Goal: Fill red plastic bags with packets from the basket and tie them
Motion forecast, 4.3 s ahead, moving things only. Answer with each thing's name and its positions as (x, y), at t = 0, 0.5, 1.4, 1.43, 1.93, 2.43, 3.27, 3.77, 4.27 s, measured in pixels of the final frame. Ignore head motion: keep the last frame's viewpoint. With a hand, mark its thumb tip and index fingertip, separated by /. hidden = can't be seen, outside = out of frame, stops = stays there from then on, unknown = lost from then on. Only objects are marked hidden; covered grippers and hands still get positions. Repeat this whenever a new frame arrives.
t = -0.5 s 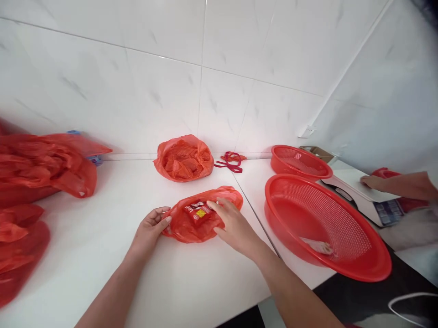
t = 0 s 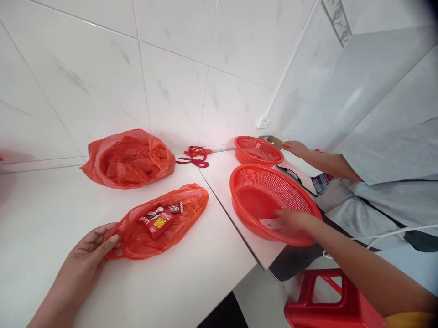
red plastic bag: (161, 223) (162, 221) (162, 224) (162, 223) (162, 223) (165, 215) (163, 256) (160, 253) (167, 236)
large red perforated basket: (272, 202) (272, 202) (281, 207) stops
left hand: (122, 234)/(122, 225) (121, 236)/(119, 225) (123, 236)/(119, 225) (124, 235)/(118, 225) (117, 252)/(94, 239) (107, 227)/(97, 214) (79, 253)/(78, 226) (83, 291)/(77, 238) (114, 224)/(124, 213)

